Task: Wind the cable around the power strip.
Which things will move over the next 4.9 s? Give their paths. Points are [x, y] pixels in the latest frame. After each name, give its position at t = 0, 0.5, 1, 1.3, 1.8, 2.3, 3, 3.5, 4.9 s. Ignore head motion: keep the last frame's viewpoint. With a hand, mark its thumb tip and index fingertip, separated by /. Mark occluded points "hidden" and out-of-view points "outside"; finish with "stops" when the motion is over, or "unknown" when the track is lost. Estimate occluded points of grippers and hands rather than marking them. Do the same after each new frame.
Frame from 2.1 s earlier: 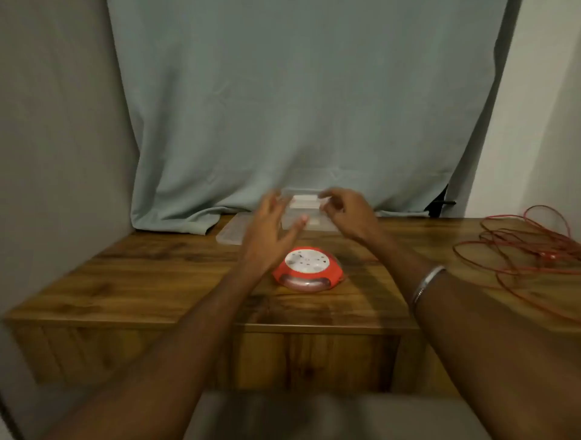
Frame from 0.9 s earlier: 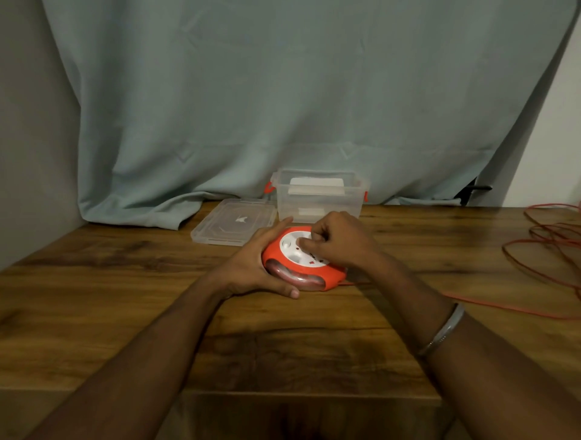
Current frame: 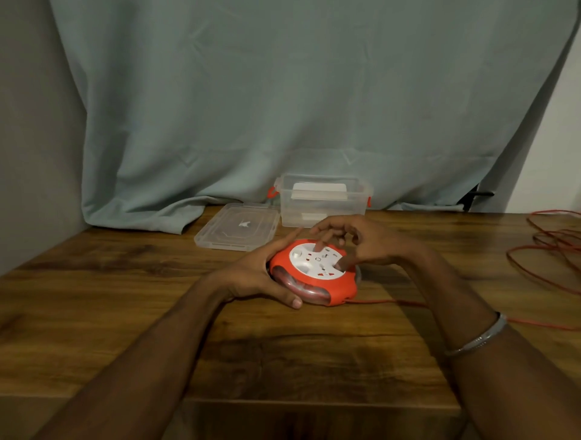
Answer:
orange and white round power strip reel: [314, 271] [315, 268] [313, 268] [311, 268] [311, 272] [307, 271] [310, 273] [309, 278] [304, 278]
long red cable: [550, 256] [556, 259] [547, 258] [546, 255] [544, 264] [561, 274] [551, 275] [546, 279] [529, 280]
left hand: [298, 307]/[302, 229] [304, 286]/[290, 212] [283, 238]/[288, 227] [281, 240]/[286, 230] [279, 236]/[288, 227] [277, 233]/[282, 222] [279, 236]/[287, 229] [277, 235]/[289, 229] [274, 236]/[269, 212]
right hand: [341, 268]/[317, 238] [334, 271]/[315, 222] [317, 272]/[327, 252] [300, 259]/[325, 261] [325, 269]/[324, 244] [304, 266]/[335, 256] [334, 265]/[311, 225] [325, 271]/[314, 214] [306, 272]/[312, 250]

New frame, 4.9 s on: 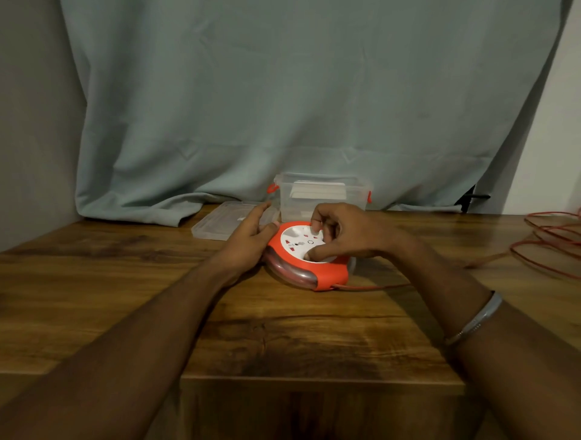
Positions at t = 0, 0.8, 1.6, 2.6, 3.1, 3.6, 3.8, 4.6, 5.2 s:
long red cable: [545, 244] [541, 244] [536, 245] [537, 245] [540, 246] [533, 254] [527, 253] [520, 245] [522, 245]
left hand: [275, 220]/[271, 198] [276, 223]/[280, 198] [276, 219]/[292, 209] [278, 221]/[293, 218] [278, 219]/[289, 206] stops
right hand: [309, 256]/[315, 235] [327, 250]/[318, 226] [297, 247]/[331, 246] [311, 255]/[334, 248] [336, 249]/[306, 206] [311, 256]/[309, 227] [299, 250]/[319, 240] [331, 256]/[315, 215] [318, 239]/[311, 219]

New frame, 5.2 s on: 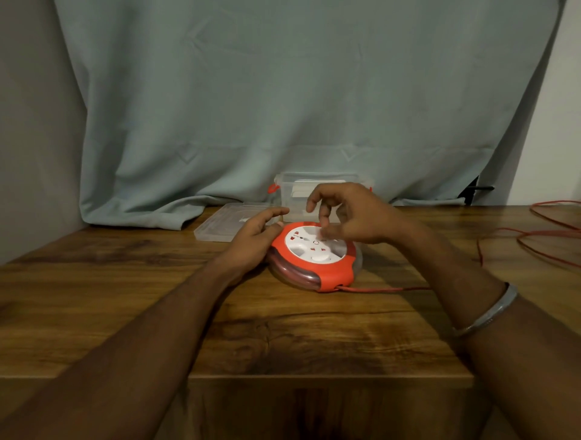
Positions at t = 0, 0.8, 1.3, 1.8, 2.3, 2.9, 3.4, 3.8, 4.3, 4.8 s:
long red cable: [525, 235] [524, 240] [523, 239] [526, 242] [527, 244] [537, 246] [524, 250] [512, 254] [515, 259] [505, 266]
left hand: [280, 221]/[289, 209] [278, 219]/[287, 207] [281, 221]/[291, 211] [283, 217]/[288, 206] [283, 220]/[294, 213] [282, 216]/[291, 210] [282, 212]/[295, 209] [282, 215]/[290, 200] [287, 218]/[283, 197] [281, 213]/[284, 200]
right hand: [318, 237]/[311, 217] [306, 254]/[320, 242] [340, 250]/[316, 227] [320, 255]/[324, 228] [328, 242]/[320, 220] [327, 254]/[321, 214] [307, 240]/[329, 231] [324, 236]/[300, 194] [328, 251]/[299, 182] [306, 252]/[300, 205]

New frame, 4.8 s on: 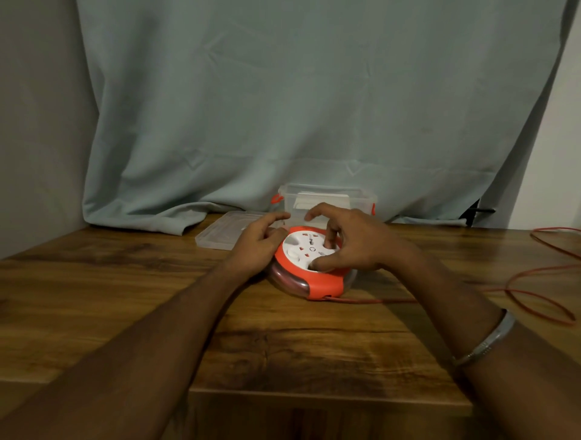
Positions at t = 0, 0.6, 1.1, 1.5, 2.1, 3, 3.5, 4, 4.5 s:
orange and white round power strip reel: [311, 262] [316, 263] [317, 265] [316, 264] [318, 265] [319, 267] [318, 267] [320, 270] [321, 271]
long red cable: [510, 290] [503, 290] [506, 284] [501, 285] [507, 283] [502, 284] [503, 283] [494, 280] [500, 279]
left hand: [285, 225]/[289, 212] [288, 226]/[297, 218] [291, 227]/[299, 221] [290, 228]/[299, 223] [291, 227]/[299, 222] [292, 229]/[301, 223] [292, 228]/[301, 223] [294, 230]/[303, 226] [294, 230]/[305, 227]
right hand: [309, 265]/[305, 217] [334, 261]/[311, 219] [324, 264]/[319, 229] [300, 253]/[329, 253] [328, 264]/[317, 223] [339, 260]/[316, 229] [328, 268]/[318, 226] [310, 247]/[330, 254] [342, 265]/[315, 230]

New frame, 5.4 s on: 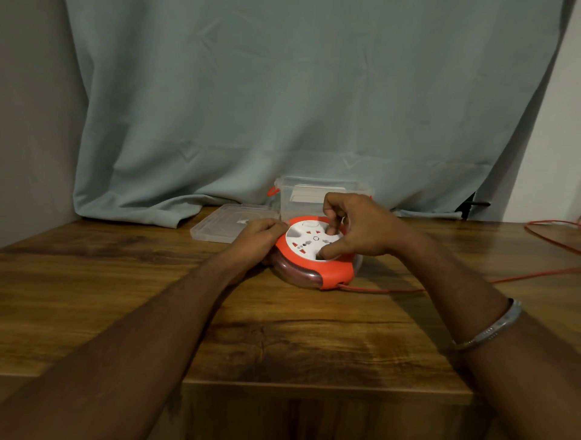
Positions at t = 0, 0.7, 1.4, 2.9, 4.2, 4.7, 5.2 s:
long red cable: [502, 280] [497, 277] [501, 279] [497, 283] [511, 305] [527, 308] [529, 302]
right hand: [319, 257]/[331, 226] [321, 240]/[319, 228] [319, 256]/[342, 244] [304, 246]/[318, 225] [298, 244]/[333, 247] [338, 253]/[319, 227] [319, 258]/[324, 228]

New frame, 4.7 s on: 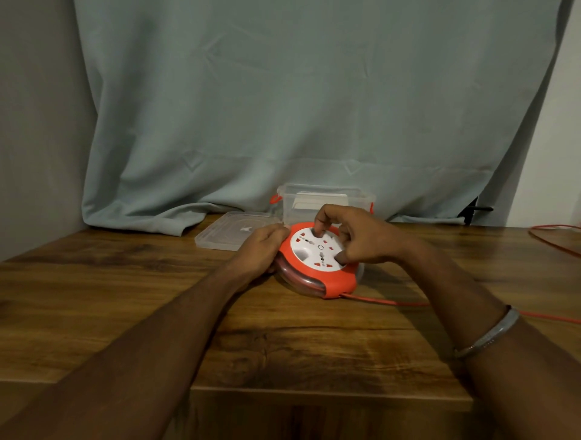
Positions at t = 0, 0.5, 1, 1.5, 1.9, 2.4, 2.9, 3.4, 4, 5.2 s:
long red cable: [528, 315] [530, 309] [517, 309] [531, 310] [526, 309] [521, 308] [550, 323] [531, 304] [521, 298] [516, 298]
right hand: [340, 260]/[321, 235] [321, 265]/[325, 236] [304, 250]/[335, 249] [337, 262]/[314, 224] [322, 265]/[318, 225] [306, 255]/[336, 254] [344, 259]/[313, 218] [321, 265]/[323, 237] [319, 245]/[338, 243] [311, 260]/[341, 246]

